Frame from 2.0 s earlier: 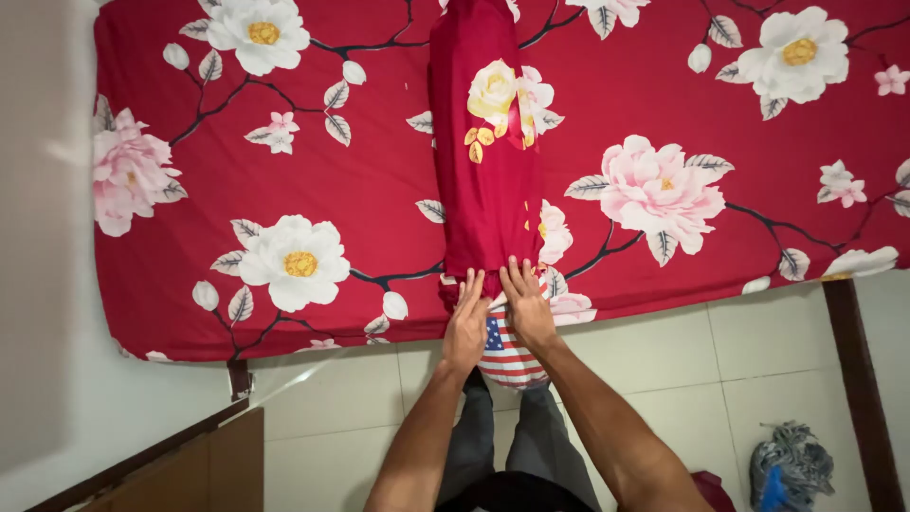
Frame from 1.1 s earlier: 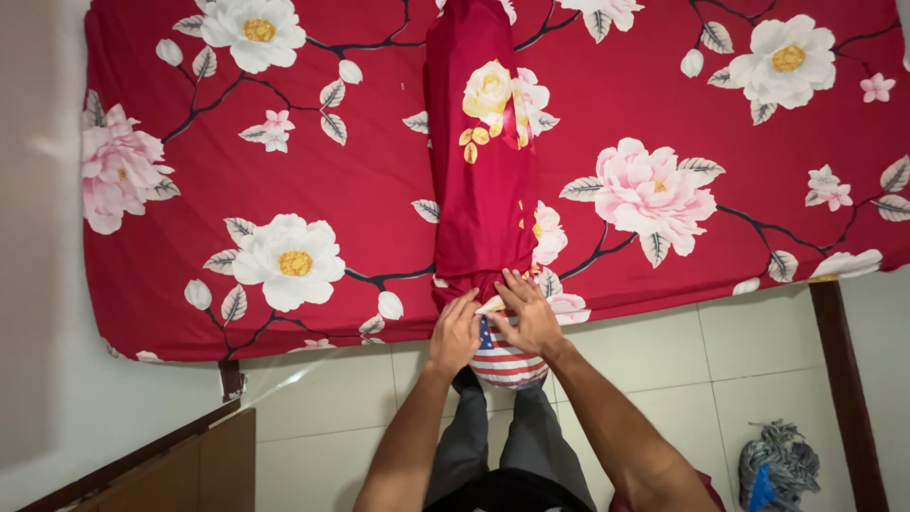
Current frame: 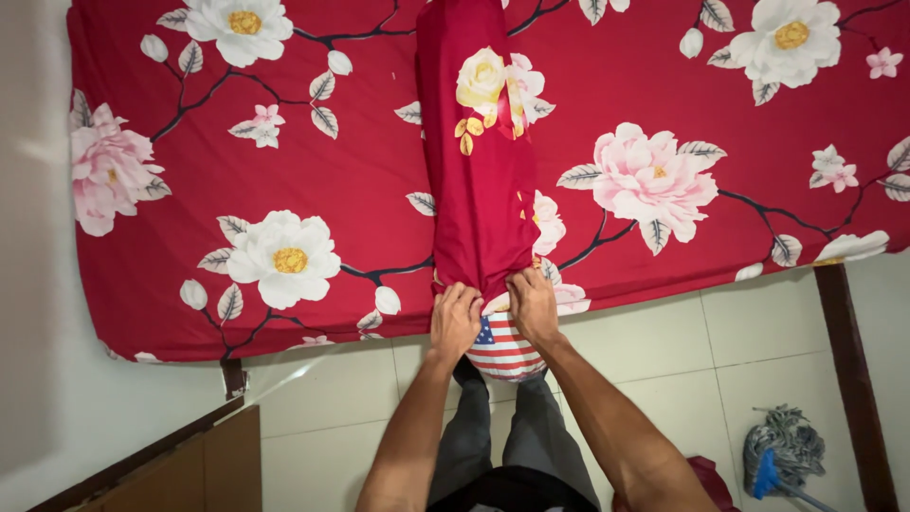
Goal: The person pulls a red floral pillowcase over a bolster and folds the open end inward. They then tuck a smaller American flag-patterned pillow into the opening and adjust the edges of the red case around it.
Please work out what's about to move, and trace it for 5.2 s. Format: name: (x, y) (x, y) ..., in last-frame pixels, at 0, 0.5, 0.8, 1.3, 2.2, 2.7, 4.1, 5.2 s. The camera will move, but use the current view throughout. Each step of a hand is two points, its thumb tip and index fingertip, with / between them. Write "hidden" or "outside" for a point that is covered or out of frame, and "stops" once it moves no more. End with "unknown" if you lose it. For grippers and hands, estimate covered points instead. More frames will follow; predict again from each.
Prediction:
red floral pillowcase: (478, 145) (475, 150) (474, 152) (484, 147) (428, 143) (417, 161) (413, 176) (402, 185)
American flag-patterned bolster pillow: (502, 344) (501, 348) (498, 349) (514, 345) (463, 353) (470, 348) (460, 355) (445, 363)
left hand: (479, 300)/(478, 297) (475, 311)/(474, 308) (472, 315)/(471, 313) (484, 316)/(497, 293) (440, 302)/(435, 296) (446, 293)/(437, 281) (426, 301)/(415, 293) (421, 329)/(423, 320)
right hand: (510, 285)/(508, 281) (510, 302)/(509, 298) (510, 314)/(509, 308) (539, 278)/(547, 260) (453, 305)/(439, 293) (467, 276)/(470, 264) (480, 285)/(483, 275) (445, 313)/(443, 293)

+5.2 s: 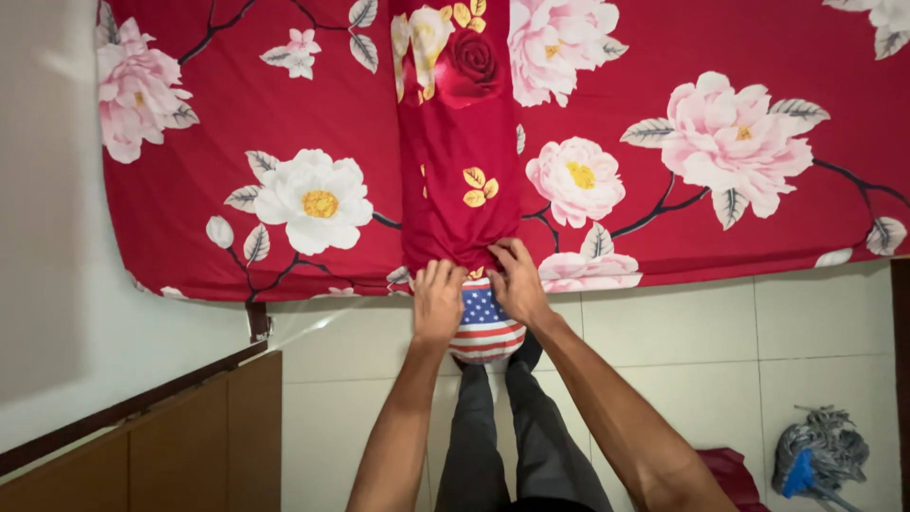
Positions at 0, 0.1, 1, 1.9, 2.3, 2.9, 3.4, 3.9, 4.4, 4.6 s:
red floral pillowcase: (456, 121) (459, 123) (451, 123) (452, 129) (455, 135) (460, 134) (463, 135) (459, 115) outside outside
American flag-patterned bolster pillow: (485, 323) (485, 326) (473, 326) (469, 312) (471, 313) (471, 312) (479, 315) (487, 318) (502, 206) (508, 135)
left hand: (462, 284)/(464, 274) (463, 285)/(465, 277) (435, 262)/(427, 249) (425, 258)/(424, 255) (427, 254)/(424, 252) (435, 258)/(429, 255) (447, 266)/(428, 251) (442, 258)/(427, 257) (405, 147)/(420, 136) (412, 69)/(402, 54)
right hand: (490, 270)/(490, 247) (494, 277)/(492, 261) (491, 271)/(502, 257) (495, 249)/(494, 245) (501, 247)/(501, 245) (478, 262)/(491, 235) (486, 264)/(502, 226) (493, 251)/(505, 218) (570, 89)/(548, 77) (592, 10)/outside

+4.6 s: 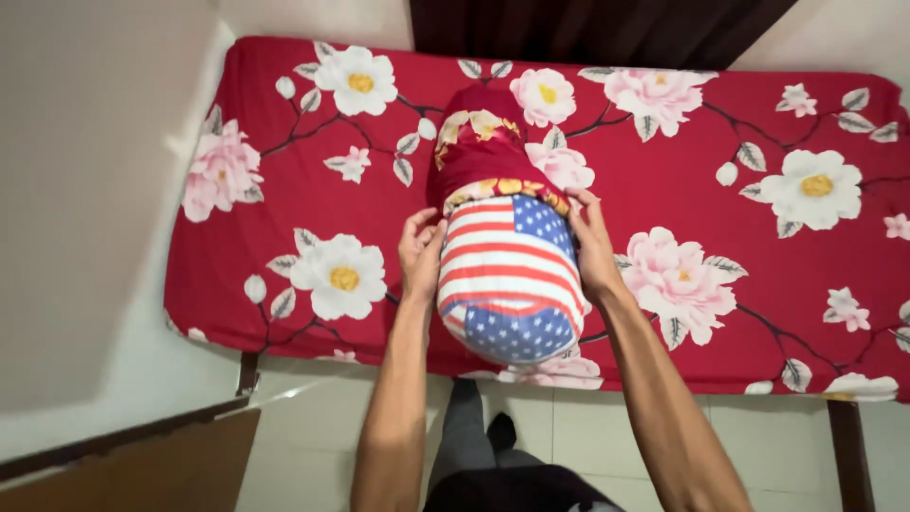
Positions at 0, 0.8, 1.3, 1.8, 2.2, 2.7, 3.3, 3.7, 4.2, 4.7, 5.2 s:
red floral pillowcase: (486, 146) (489, 110) (496, 144) (495, 152) (492, 160) (493, 155) (502, 167) (499, 172) (492, 179) (472, 174) (474, 180)
American flag-patterned bolster pillow: (509, 279) (529, 228) (529, 285) (529, 294) (525, 309) (529, 316) (534, 332) (534, 339) (530, 335) (520, 317) (517, 315)
left hand: (443, 223)/(436, 210) (464, 166)/(459, 166) (475, 213)/(474, 212) (475, 227)/(475, 231) (459, 235)/(465, 244) (460, 239)/(468, 248) (471, 261)/(476, 275) (460, 287)/(462, 297) (473, 285)/(474, 286) (461, 265)/(464, 268) (457, 260)/(459, 262)
right hand: (574, 207)/(567, 190) (568, 160)/(576, 160) (562, 217)/(562, 219) (554, 223)/(553, 225) (552, 235)/(549, 245) (555, 235)/(552, 245) (562, 259)/(567, 271) (547, 267)/(546, 271) (543, 264)/(542, 271) (522, 247)/(523, 255) (515, 242)/(515, 254)

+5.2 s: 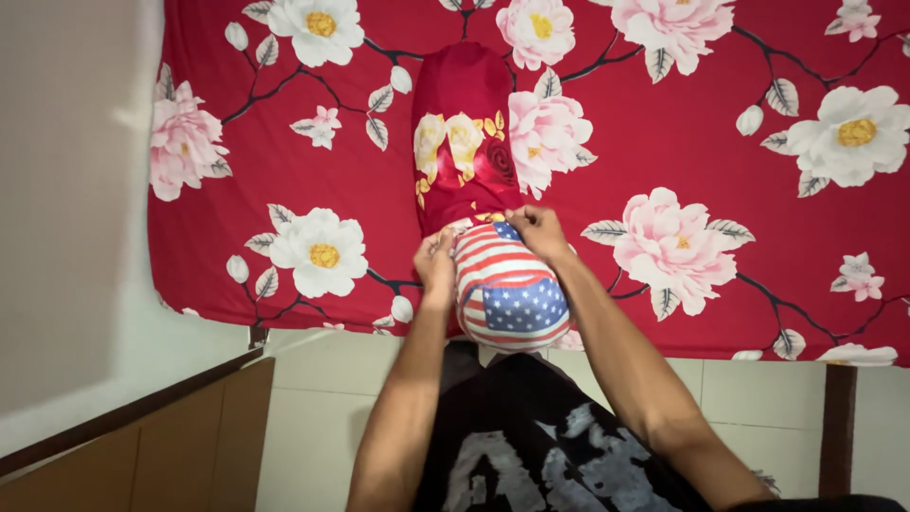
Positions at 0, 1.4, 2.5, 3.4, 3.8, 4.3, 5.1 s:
red floral pillowcase: (464, 142) (462, 155) (452, 179) (469, 209) stops
American flag-patterned bolster pillow: (509, 287) (517, 318) (507, 356) (499, 383) (498, 380) (491, 393) (487, 394)
left hand: (447, 230)/(450, 231) (443, 251)/(456, 265) (438, 307)/(448, 315) (460, 362)/(458, 359) (465, 349)/(451, 345) (472, 308)/(428, 279) (457, 248)/(415, 209)
right hand: (507, 213)/(507, 224) (525, 244)/(524, 251) (511, 291)/(513, 293) (515, 341)/(518, 339) (509, 337)/(512, 335) (495, 315)/(512, 268) (477, 259)/(511, 204)

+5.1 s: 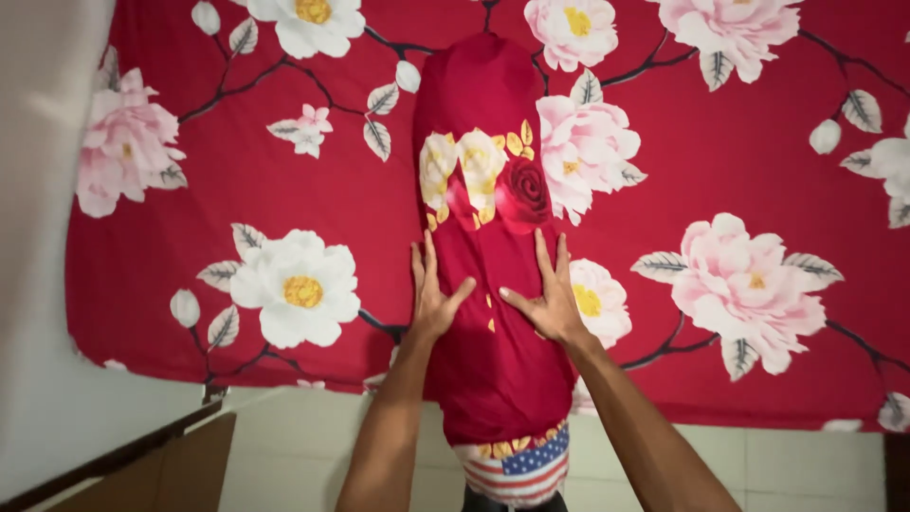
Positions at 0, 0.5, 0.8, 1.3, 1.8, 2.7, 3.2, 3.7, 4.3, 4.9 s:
red floral pillowcase: (488, 239) (486, 246) (489, 248) (500, 251) (520, 239) (670, 135) (689, 119) (668, 109) (645, 99) (596, 84)
American flag-patterned bolster pillow: (515, 469) (515, 461) (515, 462) (520, 463) (536, 482) (641, 408) (676, 363) (660, 334) (640, 315) (611, 262)
left hand: (474, 281)/(424, 234) (485, 285)/(430, 230) (487, 283)/(439, 236) (500, 290)/(456, 239) (531, 299)/(470, 241) (683, 190)/(631, 110) (706, 160)/(655, 92) (684, 147)/(639, 87) (657, 128)/(608, 76) (598, 132)/(557, 83)
right hand: (500, 295)/(542, 230) (495, 295)/(534, 237) (499, 290)/(534, 238) (514, 295)/(550, 243) (540, 299)/(584, 242) (686, 196)/(747, 132) (704, 167)/(757, 105) (683, 156)/(738, 98) (658, 144)/(709, 87) (610, 134)/(647, 79)

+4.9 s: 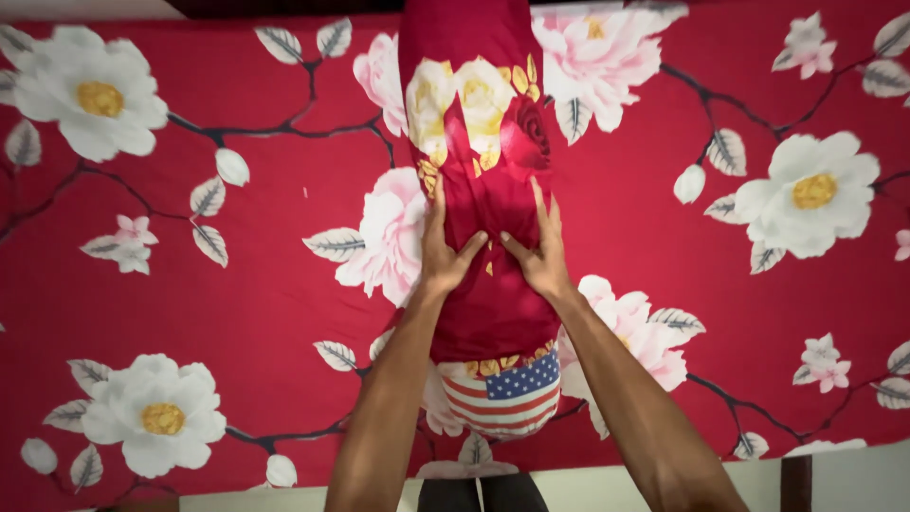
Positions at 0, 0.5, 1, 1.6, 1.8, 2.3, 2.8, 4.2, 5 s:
red floral pillowcase: (481, 182) (490, 189) (496, 185) (496, 193) (502, 200) (499, 207) (508, 200) (508, 198) (498, 205)
American flag-patterned bolster pillow: (500, 397) (505, 373) (515, 402) (513, 390) (511, 382) (510, 358) (513, 361) (513, 400) (500, 405)
left hand: (488, 234)/(436, 180) (489, 217)/(442, 166) (494, 224)/(444, 167) (469, 337)/(423, 281) (493, 355)/(439, 298) (480, 332)/(467, 320) (471, 332)/(465, 317) (464, 375)/(466, 351) (453, 380)/(451, 362)
right hand: (501, 237)/(535, 179) (503, 223)/(539, 173) (511, 227)/(552, 172) (557, 351)/(592, 292) (535, 362)/(573, 305) (544, 322)/(553, 302) (549, 322)/(553, 310) (560, 370)/(555, 356) (542, 382)/(539, 372)

